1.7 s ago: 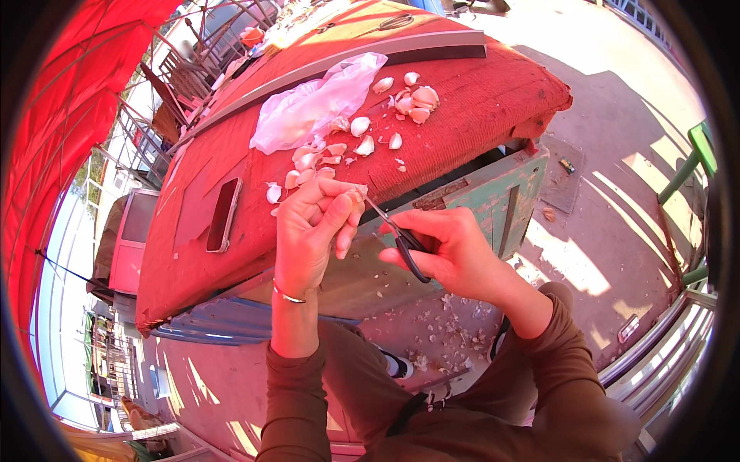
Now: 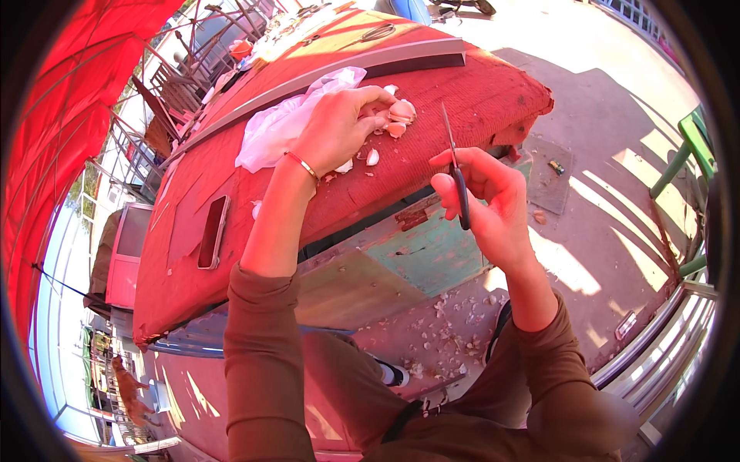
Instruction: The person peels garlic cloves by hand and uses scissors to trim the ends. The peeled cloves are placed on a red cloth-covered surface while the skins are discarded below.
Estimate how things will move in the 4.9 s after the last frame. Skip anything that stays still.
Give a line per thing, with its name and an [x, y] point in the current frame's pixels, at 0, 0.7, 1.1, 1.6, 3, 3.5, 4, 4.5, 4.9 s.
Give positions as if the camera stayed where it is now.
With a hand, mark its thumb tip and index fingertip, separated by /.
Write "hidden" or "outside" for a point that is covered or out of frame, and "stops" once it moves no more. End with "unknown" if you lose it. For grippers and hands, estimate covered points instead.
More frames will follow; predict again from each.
black-handled scissors: [457, 173] [451, 173] [452, 173] hidden [396, 214] [390, 223] [391, 229] [394, 216] [430, 183]
partial garlic bulb: [402, 111] [402, 111] [407, 110] hidden [375, 117] stops
pinkish garlic clove: hidden hidden hidden hidden [356, 175] [353, 187] [354, 188] [349, 185] [364, 140]
left hand: [379, 118]/[386, 114] [362, 116]/[362, 118] [393, 109]/[414, 101] [378, 100]/[385, 91] [349, 178]/[351, 164] [347, 188]/[345, 180] [345, 193]/[344, 185] [337, 186]/[335, 174] [359, 132]/[360, 130]

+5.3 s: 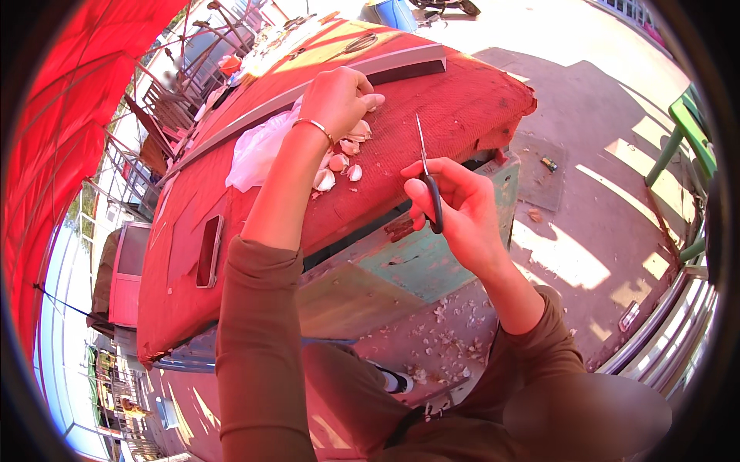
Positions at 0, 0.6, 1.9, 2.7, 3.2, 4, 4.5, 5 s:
black-handled scissors: [428, 178] [434, 173] [427, 181] [394, 214] [398, 214] [394, 217] [391, 220] [389, 222]
pale peeled garlic clove: hidden hidden [319, 99] [239, 203] [270, 214] hidden hidden hidden
left hand: [372, 98]/[366, 95] [378, 105]/[382, 95] [317, 103]/[321, 92] [241, 209]/[235, 196] [270, 209]/[275, 201] [284, 216]/[287, 197] [282, 223]/[279, 213] [282, 217]/[275, 212]
right hand: [404, 184]/[405, 181] [412, 178]/[412, 179] [406, 191]/[402, 182] [376, 236]/[378, 211] [381, 233]/[382, 208] [378, 239]/[378, 214] [374, 240]/[376, 216] [372, 243]/[374, 218]

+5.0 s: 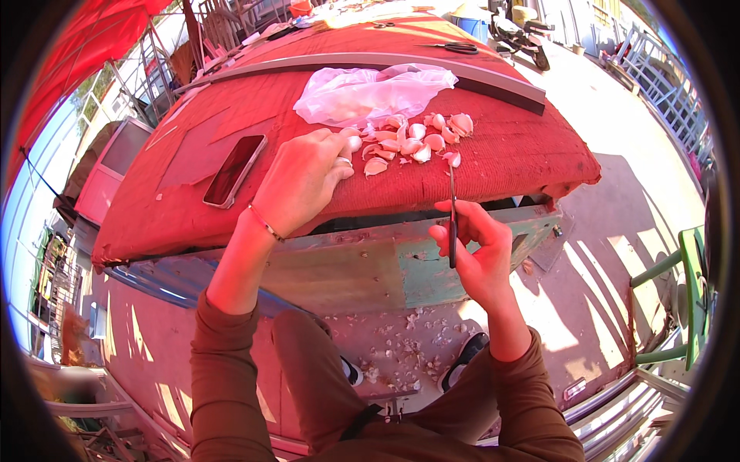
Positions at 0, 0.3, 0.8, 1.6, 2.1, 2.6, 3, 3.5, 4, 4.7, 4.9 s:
black-handled scissors: [453, 218] [453, 218] [453, 218] [451, 218] [411, 258] [392, 266] [387, 278] [390, 274] [388, 280] [401, 277] [407, 269]
white-skinned garlic clove: [343, 163] [341, 159] [340, 156] [353, 196] [363, 230] [363, 244] [360, 252] [363, 251] [360, 254] [357, 259] [343, 255]
left hand: [346, 166]/[341, 158] [348, 163]/[336, 154] [349, 158]/[342, 148] [333, 130]/[335, 130] [350, 223]/[370, 239] [348, 237]/[370, 248] [348, 248]/[365, 255] [350, 248]/[370, 253] [345, 250]/[367, 256] [345, 253]/[364, 268] [328, 247]/[355, 264]
right hand: [430, 230]/[440, 208] [432, 231]/[440, 207] [432, 229]/[440, 206] [433, 231]/[440, 208] [405, 279]/[407, 241] [391, 284]/[391, 244] [383, 296]/[385, 255] [391, 293]/[386, 250] [380, 303]/[385, 260] [384, 302]/[388, 262] [387, 299]/[390, 258]

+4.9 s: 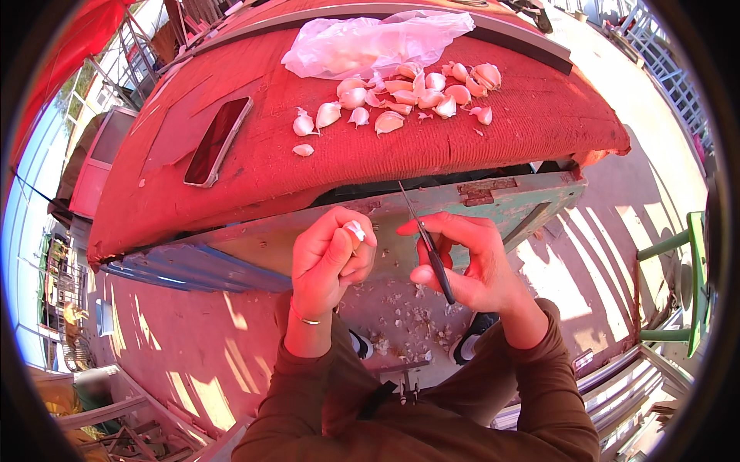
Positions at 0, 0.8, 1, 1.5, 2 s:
black-handled scissors: [429, 245] [411, 252] [410, 252] [404, 253] [403, 261]
white-skinned garlic clove: [354, 232] [374, 220] [375, 223] [370, 222] [373, 230]
left hand: [335, 225]/[368, 241] [350, 210]/[379, 236] [352, 213]/[381, 236] [349, 214]/[382, 229] [351, 221]/[382, 244]

